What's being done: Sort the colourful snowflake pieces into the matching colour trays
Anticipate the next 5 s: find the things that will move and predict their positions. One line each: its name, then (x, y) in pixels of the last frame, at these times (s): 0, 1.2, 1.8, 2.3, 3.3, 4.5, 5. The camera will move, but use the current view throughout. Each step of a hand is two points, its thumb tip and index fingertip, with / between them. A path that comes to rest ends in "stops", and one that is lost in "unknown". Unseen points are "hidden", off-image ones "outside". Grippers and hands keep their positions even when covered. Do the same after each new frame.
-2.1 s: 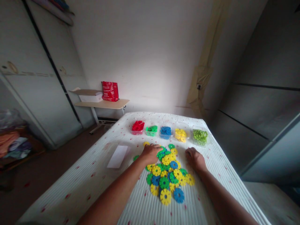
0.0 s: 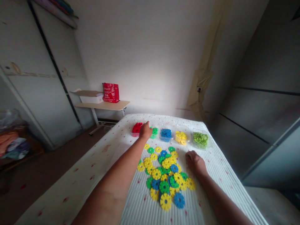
small bunch of yellow snowflake pieces: (167, 162) (167, 162) (167, 162) (173, 158) (167, 162) (175, 146) (182, 135)
left hand: (150, 128)/(150, 123) (148, 161)/(151, 158) stops
right hand: (188, 156)/(186, 159) (184, 156)/(182, 159) (168, 165)/(169, 160) (171, 159)/(174, 158) (169, 168)/(164, 158) (174, 149)/(175, 146) (184, 134)/(184, 131)

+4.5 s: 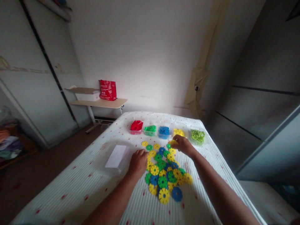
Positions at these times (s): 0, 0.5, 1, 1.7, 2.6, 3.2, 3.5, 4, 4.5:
small bunch of yellow snowflake pieces: (173, 143) (179, 132) hidden hidden hidden hidden hidden hidden hidden
green snowflake piece: (162, 164) (162, 164) (162, 164) (162, 164) (163, 165) (163, 165) (158, 150) hidden hidden
left hand: (146, 158)/(149, 155) (146, 158)/(149, 155) (148, 157)/(151, 155) (159, 158)/(156, 156) (162, 165)/(165, 162) (161, 166)/(162, 163) (157, 148)/(155, 147) (151, 141)/(152, 139) (148, 157)/(152, 154)
right hand: (172, 146)/(173, 143) (182, 131)/(181, 128) (189, 152)/(187, 154) (188, 152)/(186, 154) (188, 152)/(187, 154) (187, 152)/(186, 154) (188, 152)/(186, 154) (188, 152)/(187, 154) (170, 147)/(167, 147)

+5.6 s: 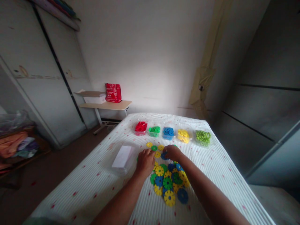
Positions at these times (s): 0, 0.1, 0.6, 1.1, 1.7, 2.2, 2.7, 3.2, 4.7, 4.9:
pile of mixed snowflake pieces: (169, 178) (169, 178) (169, 178) (169, 178) (169, 178) (169, 178) (169, 178) (169, 178) (170, 170) (169, 170)
small bunch of blue snowflake pieces: (165, 155) (165, 154) (169, 134) hidden hidden hidden hidden hidden hidden hidden
small bunch of yellow snowflake pieces: (176, 155) (176, 155) (176, 155) (176, 155) (177, 155) (178, 157) (178, 159) (185, 131) hidden hidden
left hand: (152, 157)/(156, 155) (152, 157)/(156, 155) (152, 157)/(156, 154) (153, 157)/(156, 155) (152, 157)/(156, 154) (152, 157)/(156, 154) (152, 157)/(156, 154) (152, 156)/(156, 153) (182, 179)/(181, 162) (175, 182)/(174, 164)
right hand: (167, 156)/(163, 153) (166, 156)/(164, 153) (169, 140)/(169, 137) (182, 147)/(180, 148) (180, 153)/(178, 151) (181, 160)/(176, 154) (181, 162)/(177, 157) (185, 134)/(186, 129) (195, 154)/(191, 154) (194, 153)/(192, 154)

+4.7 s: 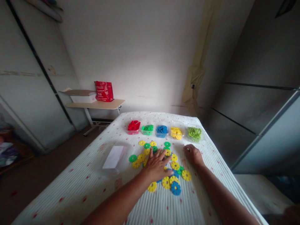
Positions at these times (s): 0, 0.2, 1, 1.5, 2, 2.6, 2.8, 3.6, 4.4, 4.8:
pile of mixed snowflake pieces: (162, 167) (162, 167) (159, 165) (158, 161) (157, 162) (158, 163) stops
green snowflake piece: hidden hidden hidden hidden hidden (176, 162) (176, 162) (168, 153) stops
left hand: (174, 175)/(173, 159) (167, 179)/(166, 161) (185, 207)/(189, 184) (179, 189)/(179, 166) (176, 179)/(171, 158) (170, 178)/(168, 160) (160, 163)/(161, 155) (152, 162)/(155, 158) stops
right hand: (186, 150)/(183, 150) (186, 150)/(184, 150) (185, 149)/(183, 150) (185, 149)/(183, 150) (185, 150)/(183, 151) (185, 150)/(183, 151) (183, 152)/(183, 156) (173, 151)/(171, 154) (170, 155)/(168, 153) (170, 156)/(170, 154)

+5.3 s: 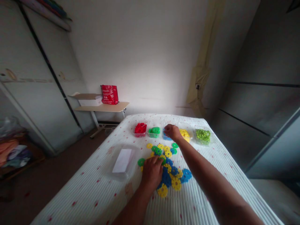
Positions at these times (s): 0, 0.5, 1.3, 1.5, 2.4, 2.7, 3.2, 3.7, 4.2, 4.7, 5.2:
yellow snowflake piece: hidden (192, 159) (195, 172) (196, 173) (182, 169) (179, 169) (176, 181) (186, 145) hidden hidden hidden
yellow snowflake piece: (197, 174) (197, 174) (197, 175) (197, 175) (184, 172) (180, 171) (176, 182) (186, 146) hidden hidden hidden
yellow snowflake piece: (176, 184) (176, 184) (176, 184) (176, 184) (176, 184) (176, 184) (177, 185) (186, 146) hidden hidden hidden
left hand: (160, 166)/(164, 161) (160, 166)/(164, 161) (160, 165)/(164, 160) (160, 166)/(164, 160) (160, 165)/(164, 160) (159, 165)/(164, 160) (159, 165)/(164, 160) (159, 165)/(164, 160) (164, 165)/(168, 161) (180, 178)/(181, 177) (184, 173)/(187, 171)
right hand: (166, 132)/(164, 130) (194, 158)/(190, 156) (202, 177)/(196, 172) (202, 177)/(197, 172) (180, 171)/(178, 169) (180, 172)/(177, 169) (182, 186)/(174, 183) (188, 147)/(188, 146) (195, 153)/(193, 154) stops

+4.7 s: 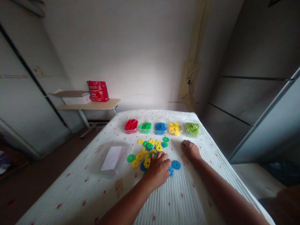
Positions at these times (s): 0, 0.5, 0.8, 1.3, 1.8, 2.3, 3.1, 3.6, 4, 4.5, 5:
pile of mixed snowflake pieces: (152, 157) (152, 157) (152, 157) (152, 157) (152, 157) (152, 157) (152, 157) (155, 160) (159, 157) (165, 161) (165, 162)
left hand: (169, 170)/(171, 169) (173, 165)/(176, 163) (173, 165)/(176, 164) (175, 166)/(180, 166) (173, 166)/(176, 166) (174, 166)/(177, 165) unknown

